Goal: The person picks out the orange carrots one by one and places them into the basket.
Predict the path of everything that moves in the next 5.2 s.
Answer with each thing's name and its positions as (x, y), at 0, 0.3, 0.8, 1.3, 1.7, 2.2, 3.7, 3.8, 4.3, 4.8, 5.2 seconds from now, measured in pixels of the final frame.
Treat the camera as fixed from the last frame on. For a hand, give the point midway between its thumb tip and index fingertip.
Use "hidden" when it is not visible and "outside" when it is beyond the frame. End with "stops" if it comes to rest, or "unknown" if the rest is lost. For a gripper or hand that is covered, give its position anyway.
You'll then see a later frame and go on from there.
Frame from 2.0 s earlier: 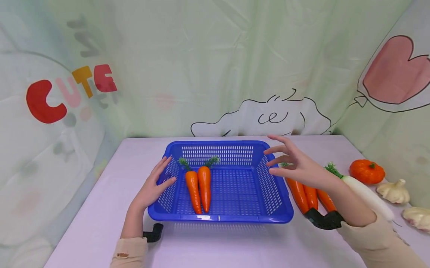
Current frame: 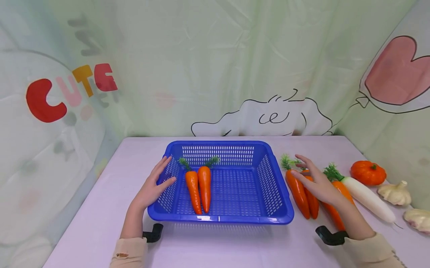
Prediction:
orange carrot with green top: (298, 191) (298, 191) (295, 191) (291, 189) (289, 184) (290, 183) (294, 174) (293, 174) (284, 166) (271, 161) (256, 161)
right hand: (304, 163) (304, 166) (298, 170) (292, 174) (290, 177) (294, 175) (297, 161) (297, 160) (287, 151) (274, 147) (258, 149)

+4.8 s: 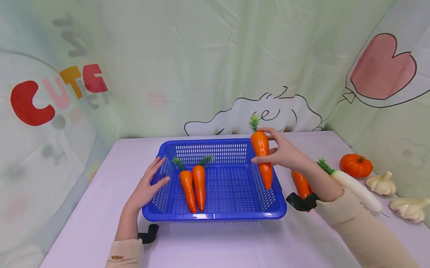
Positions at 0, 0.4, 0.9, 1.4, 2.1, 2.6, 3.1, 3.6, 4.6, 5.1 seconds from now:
orange carrot with green top: (263, 157) (248, 157) (234, 157) (225, 161) (216, 169) (212, 177) (212, 181) (211, 184) stops
right hand: (266, 144) (251, 146) (237, 147) (228, 150) (219, 161) (216, 168) (216, 172) (216, 171) (223, 157) (232, 153)

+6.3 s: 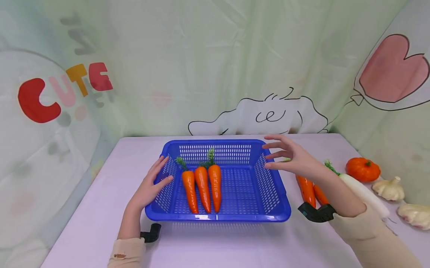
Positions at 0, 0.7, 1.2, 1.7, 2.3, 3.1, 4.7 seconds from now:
orange carrot with green top: (307, 190) (307, 190) (307, 190) (307, 190) (307, 190) (308, 190) (293, 186)
right hand: (274, 150) (298, 155) (308, 158) (311, 160) (311, 168) (306, 174) (298, 176)

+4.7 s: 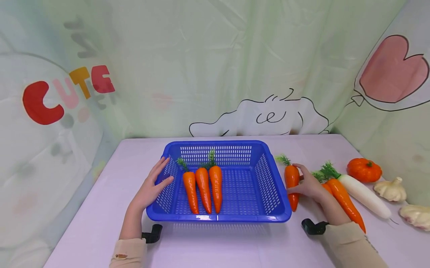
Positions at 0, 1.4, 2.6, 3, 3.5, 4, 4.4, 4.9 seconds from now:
orange carrot with green top: (292, 186) (292, 172) (277, 159) (258, 156) (242, 157) (232, 167) (230, 173) (228, 181)
right hand: (298, 177) (301, 160) (288, 146) (267, 145) (250, 147) (239, 157) (236, 166) (234, 173)

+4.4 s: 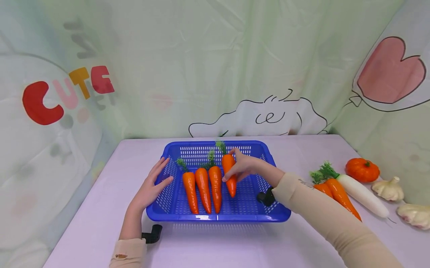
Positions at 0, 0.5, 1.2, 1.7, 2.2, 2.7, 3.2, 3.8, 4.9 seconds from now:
orange carrot with green top: (230, 173) (228, 181) (227, 185) stops
right hand: (236, 166) (234, 173) (233, 173) (233, 170) (235, 167) (243, 162) (253, 158) (274, 156) (312, 162)

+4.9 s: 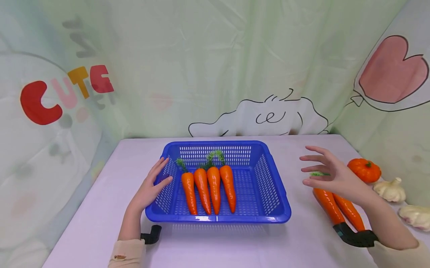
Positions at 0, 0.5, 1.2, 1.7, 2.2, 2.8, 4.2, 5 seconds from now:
orange carrot with green top: (331, 207) (331, 207) (331, 207) (331, 207) (331, 207) (325, 206) (316, 205) (313, 196)
right hand: (313, 162) (325, 165) (336, 174) (337, 182) (332, 192) (325, 198) (318, 195) (316, 185)

